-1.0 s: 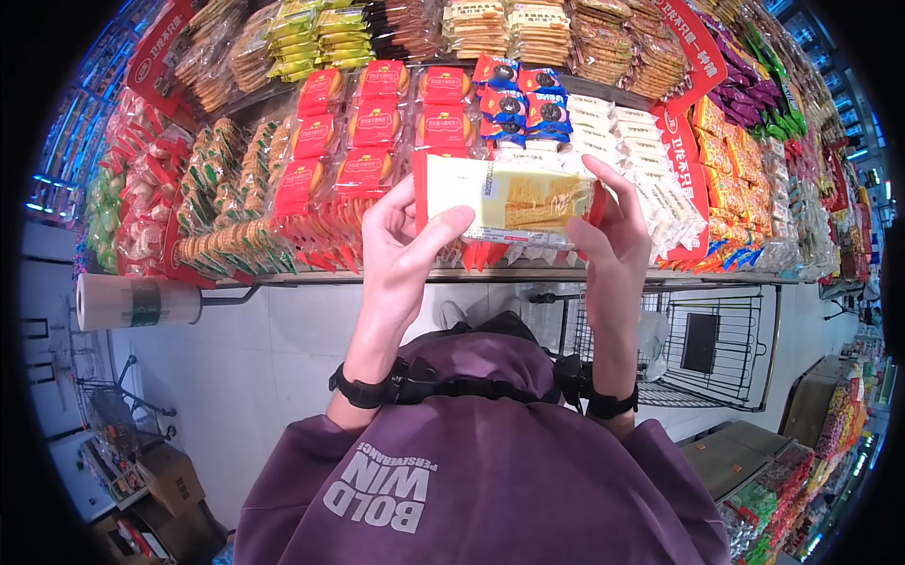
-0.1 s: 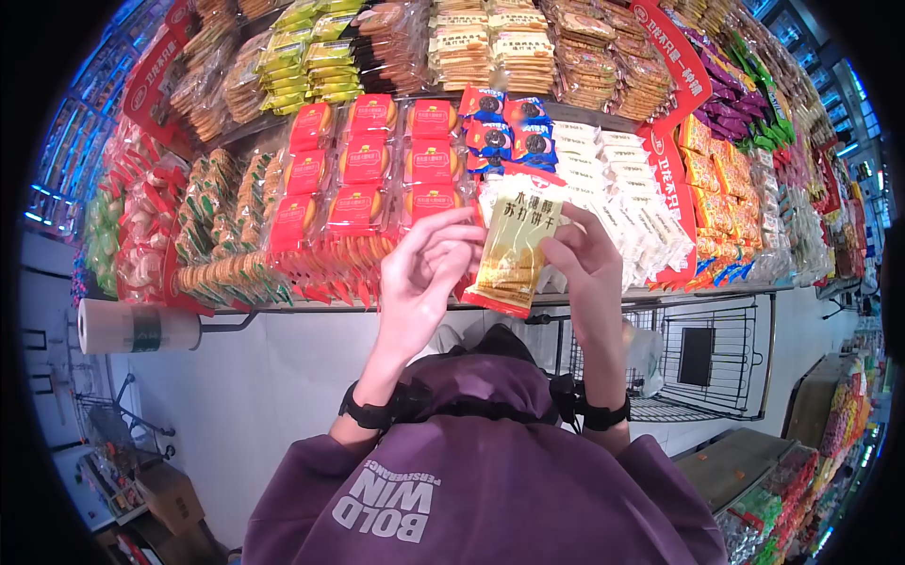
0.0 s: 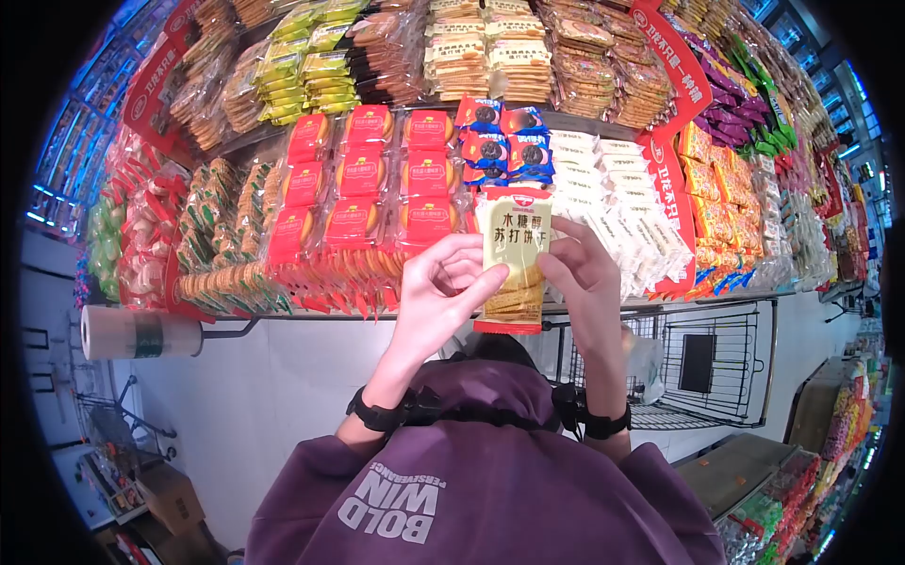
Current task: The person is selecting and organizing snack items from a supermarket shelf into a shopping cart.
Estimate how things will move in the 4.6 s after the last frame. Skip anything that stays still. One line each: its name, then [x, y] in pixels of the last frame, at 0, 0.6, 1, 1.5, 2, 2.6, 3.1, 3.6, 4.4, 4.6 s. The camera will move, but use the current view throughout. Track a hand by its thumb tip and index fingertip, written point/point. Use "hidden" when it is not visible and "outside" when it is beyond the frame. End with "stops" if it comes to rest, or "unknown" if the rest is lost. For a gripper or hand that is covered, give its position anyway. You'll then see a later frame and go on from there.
cream and gold soda cracker packet with red ends: [513, 260] [571, 153] [586, 121] outside outside outside outside outside outside outside
left hand: [499, 271]/[495, 242] [548, 212]/[527, 181] [560, 197]/[547, 169] [402, 164]/[402, 149] [370, 159]/[368, 147] [377, 166]/[377, 155] [361, 145]/[356, 126] outside outside outside
right hand: [539, 257]/[547, 221] [555, 229]/[578, 172] [583, 198]/[588, 137] outside outside outside outside outside outside outside

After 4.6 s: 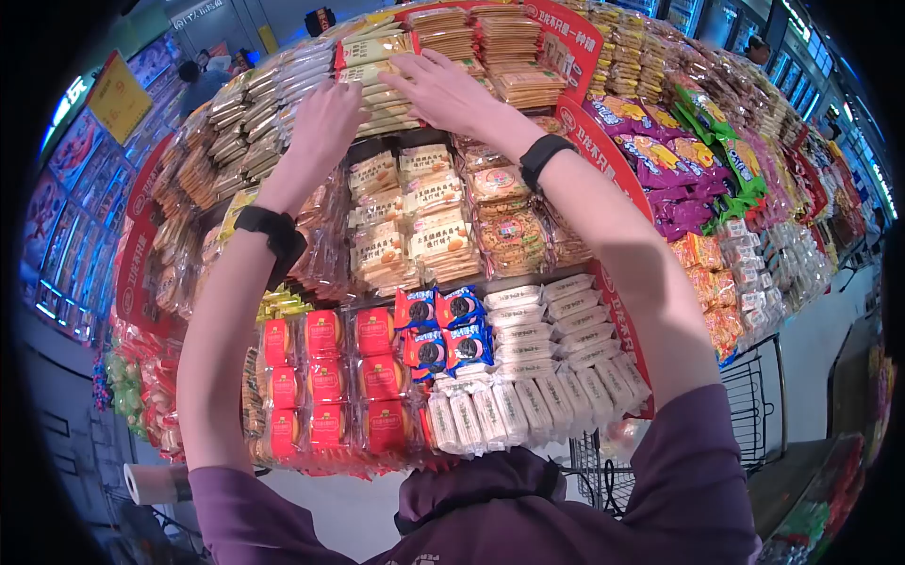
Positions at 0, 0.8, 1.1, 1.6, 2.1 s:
cream and gold soda cracker packet with red ends: [375, 75] [375, 106] hidden hidden hidden
left hand: [365, 112]/[352, 95] [460, 461]/[469, 454] [533, 504]/[547, 494] [451, 497]/[467, 489] [582, 468]/[585, 462]
right hand: [415, 102]/[383, 75] [611, 402]/[610, 402] [583, 471]/[583, 470] [550, 502]/[547, 496] [607, 484]/[605, 478]

